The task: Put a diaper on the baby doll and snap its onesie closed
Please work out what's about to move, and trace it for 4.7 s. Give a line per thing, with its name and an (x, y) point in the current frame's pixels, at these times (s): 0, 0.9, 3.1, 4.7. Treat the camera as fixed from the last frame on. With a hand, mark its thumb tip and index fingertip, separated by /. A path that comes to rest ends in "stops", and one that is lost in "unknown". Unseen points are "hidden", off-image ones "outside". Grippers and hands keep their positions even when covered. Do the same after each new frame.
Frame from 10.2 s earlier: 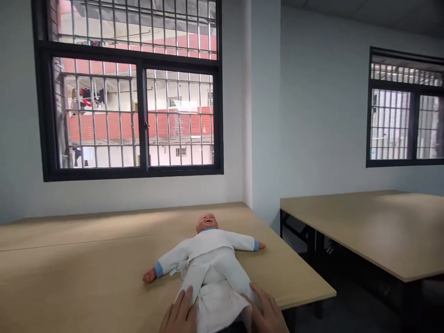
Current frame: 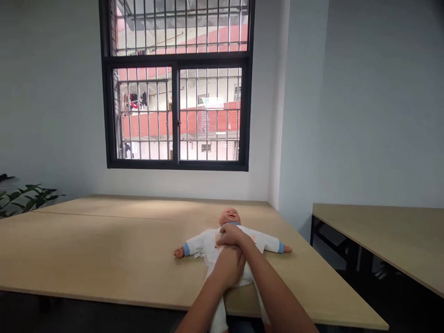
right hand: (219, 246)/(221, 239) (225, 237)/(227, 237) (229, 234)/(226, 233) (250, 236)/(251, 242)

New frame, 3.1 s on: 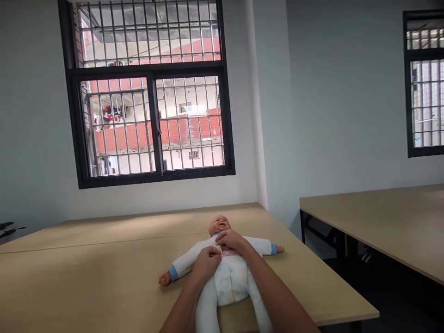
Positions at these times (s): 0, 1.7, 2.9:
left hand: (221, 257)/(222, 256) (242, 261)/(240, 248) (249, 265)/(239, 248)
right hand: (219, 244)/(216, 243) (242, 242)/(244, 248) (251, 253)/(249, 256)

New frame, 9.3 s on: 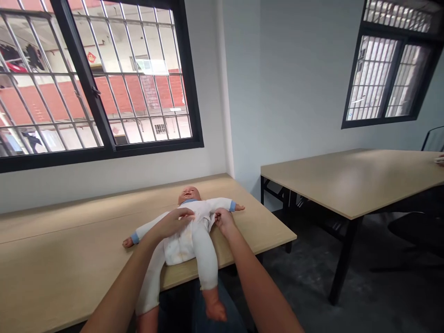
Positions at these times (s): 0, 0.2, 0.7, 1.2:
white patterned diaper: (180, 240) (182, 239) (188, 241) (192, 240)
left hand: (194, 216)/(196, 218) (202, 218)/(205, 209) (206, 215)/(207, 217) (204, 211)/(208, 211)
right hand: (219, 202)/(217, 203) (217, 204)/(214, 207) (215, 212)/(219, 214) (216, 218)/(217, 215)

